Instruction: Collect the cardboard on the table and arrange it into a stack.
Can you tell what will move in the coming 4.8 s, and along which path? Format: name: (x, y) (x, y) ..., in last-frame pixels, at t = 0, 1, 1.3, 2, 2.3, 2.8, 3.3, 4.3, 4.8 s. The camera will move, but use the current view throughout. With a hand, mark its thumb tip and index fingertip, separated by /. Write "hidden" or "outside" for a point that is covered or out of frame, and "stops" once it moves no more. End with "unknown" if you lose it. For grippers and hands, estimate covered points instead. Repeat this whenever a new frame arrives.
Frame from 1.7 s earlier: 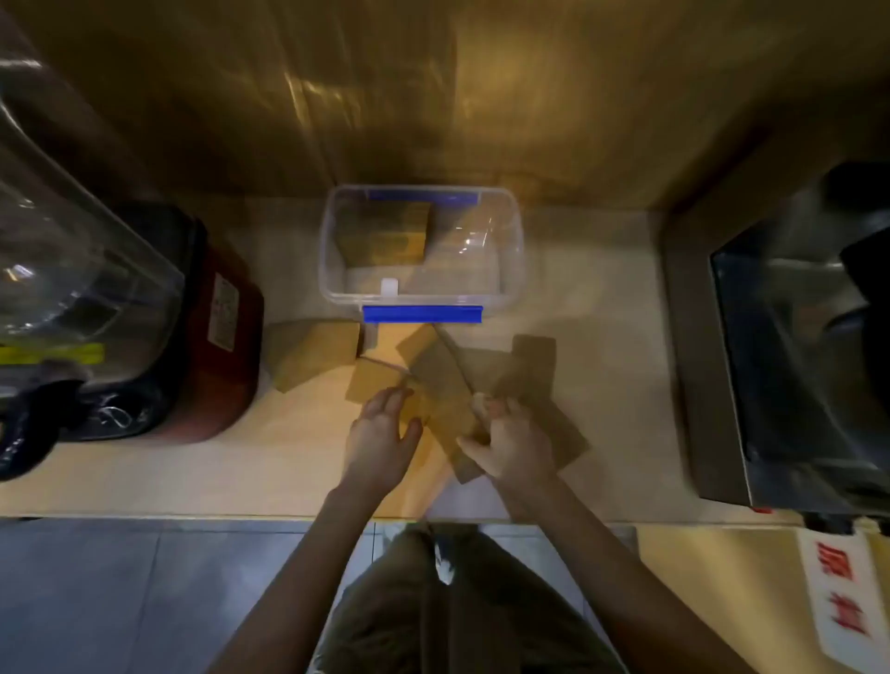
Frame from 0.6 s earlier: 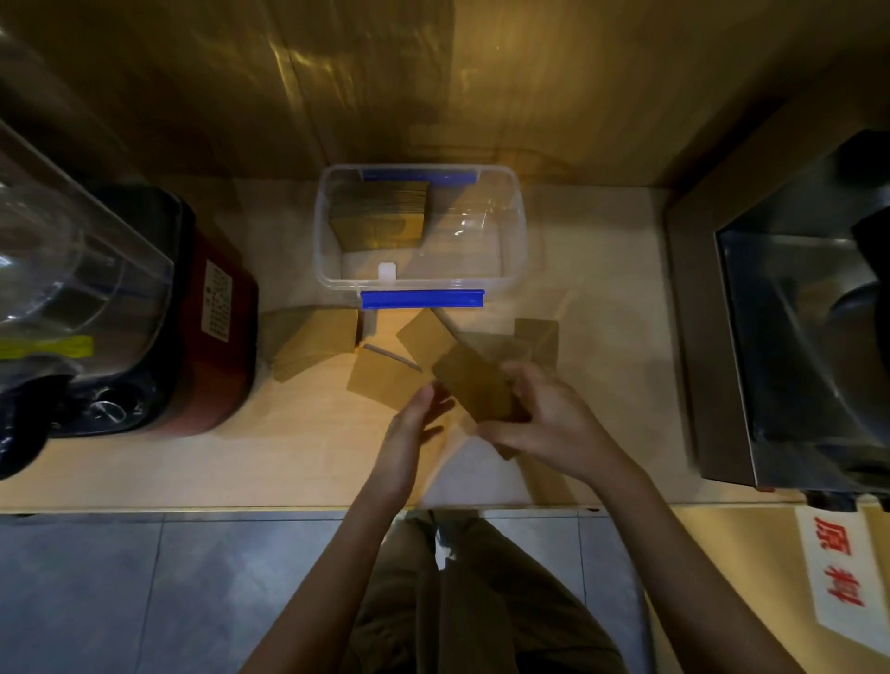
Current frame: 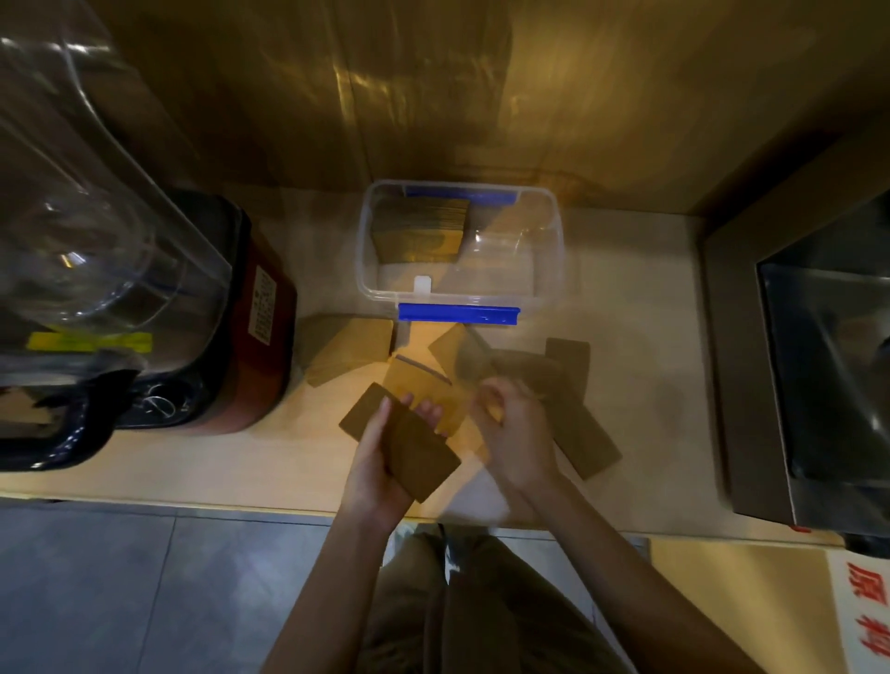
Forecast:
brown cardboard sleeve: (400, 442) (358, 452) (360, 451) (376, 443) (372, 428) (437, 426) (451, 430) (410, 420) (412, 416)
brown cardboard sleeve: (423, 388) (405, 386) (407, 385) (428, 362) (402, 405) hidden hidden hidden hidden
brown cardboard sleeve: (526, 371) (526, 371) (526, 371) (526, 371) (526, 371) (526, 371) (513, 370) (483, 374) hidden
left hand: (397, 400)/(419, 395) (344, 408)/(374, 405) (343, 407)/(378, 400) (335, 403)/(391, 389) (325, 398)/(421, 372) (423, 391)/(460, 389) (437, 389)/(470, 391) (391, 380)/(429, 383) (374, 370)/(429, 375)
right hand: (470, 398)/(476, 383) (425, 425)/(438, 376) (421, 421)/(442, 375) (436, 407)/(459, 352) (406, 454)/(430, 385) (442, 461)/(464, 402) (526, 397)/(538, 334) (466, 389)/(502, 357) (462, 391)/(498, 363)

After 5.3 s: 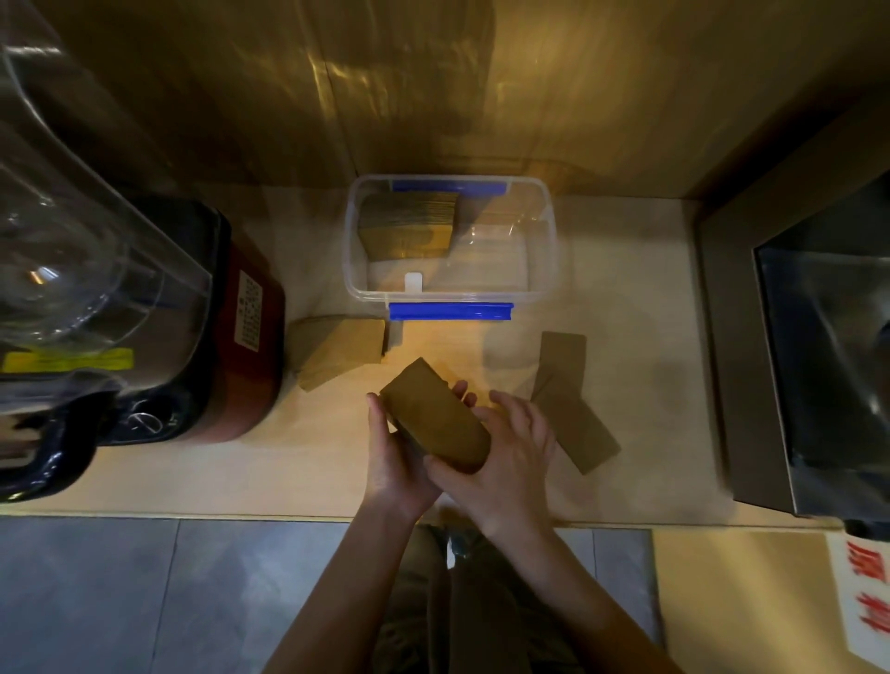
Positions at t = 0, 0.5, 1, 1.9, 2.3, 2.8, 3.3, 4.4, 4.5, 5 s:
brown cardboard sleeve: (424, 428) (455, 442) (499, 448) (499, 423) (488, 421) (467, 417) (441, 406) (470, 399) (471, 400) (466, 392)
brown cardboard sleeve: (562, 363) (562, 363) (562, 363) (563, 354) (561, 358) (516, 359) hidden hidden hidden hidden
brown cardboard sleeve: (580, 431) (580, 431) (571, 422) (563, 371) (562, 370) (522, 370) hidden hidden hidden hidden
left hand: (378, 387)/(455, 378) (431, 394)/(472, 398) (478, 400)/(512, 405) (481, 372)/(512, 380) (468, 373)/(499, 378) (437, 371)/(486, 374) (464, 408)/(474, 381) (441, 414)/(436, 386) (441, 413)/(433, 379) (437, 409)/(424, 369)
right hand: (431, 455)/(461, 407) (463, 461)/(494, 413) (558, 453)/(602, 406) (541, 375)/(587, 380) (545, 379)/(591, 381) (508, 406)/(537, 364) (445, 444)/(468, 381) (500, 414)/(496, 386) (499, 416)/(497, 382) (505, 414)/(506, 371)

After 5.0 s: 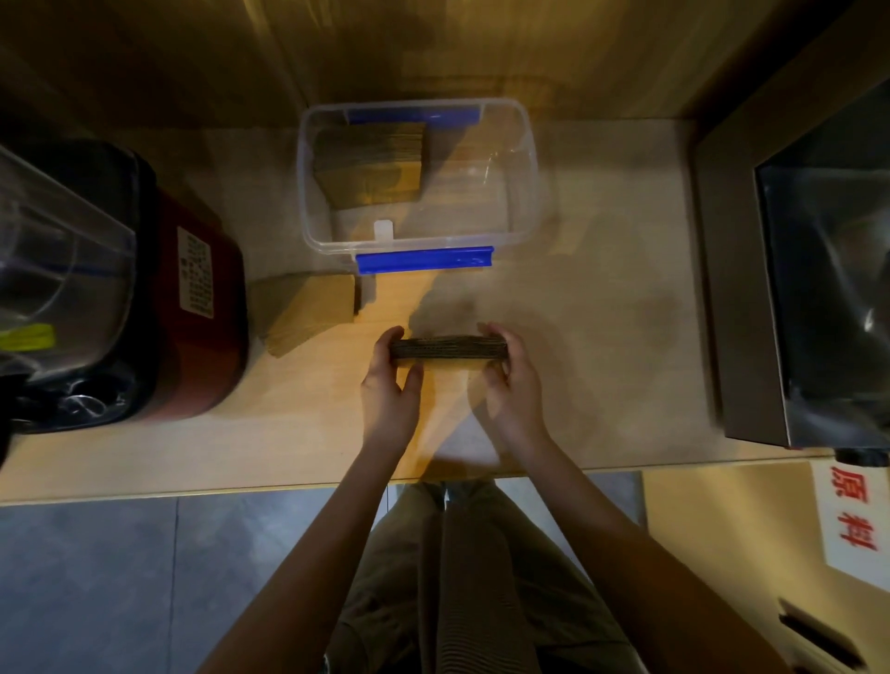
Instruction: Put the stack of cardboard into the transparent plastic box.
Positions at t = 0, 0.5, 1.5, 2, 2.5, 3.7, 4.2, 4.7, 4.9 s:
brown cardboard sleeve: (448, 347) (446, 352) (294, 309) (298, 308) (302, 313) (454, 330) (451, 334) stops
left hand: (418, 368)/(400, 326) (409, 366)/(396, 336) (266, 337)/(257, 337) (279, 322)/(256, 336) (286, 328)/(256, 341) (434, 353)/(410, 293) (434, 359)/(397, 301) (431, 366)/(391, 309) (428, 364)/(398, 316)
right hand: (490, 367)/(489, 322) (487, 363)/(495, 323) (332, 283)/(334, 288) (338, 292)/(341, 292) (324, 295)/(326, 290) (473, 366)/(505, 300) (473, 356)/(493, 305) (471, 364)/(500, 298) (477, 361)/(491, 314)

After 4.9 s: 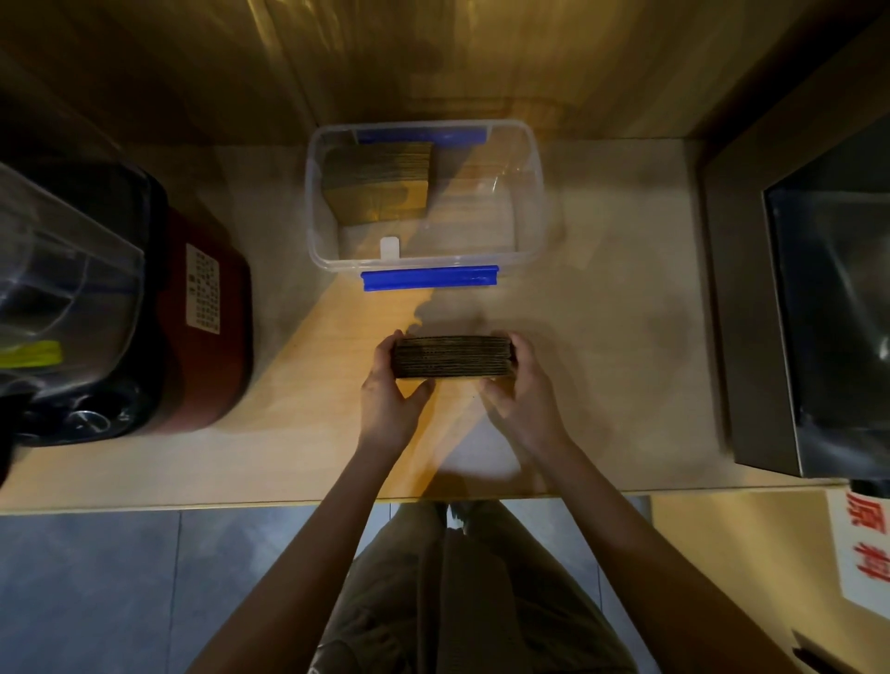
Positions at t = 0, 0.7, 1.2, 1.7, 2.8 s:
brown cardboard sleeve: (452, 356) (422, 265) (397, 187) (401, 210) (379, 207)
left hand: (431, 382)/(402, 333) (384, 290)/(357, 234) (363, 213)/(344, 158) (364, 229)/(349, 191) (346, 229)/(311, 154)
right hand: (480, 380)/(495, 332) (463, 286)/(466, 234) (429, 215)/(438, 172) (429, 228)/(437, 203) (442, 162)/(408, 183)

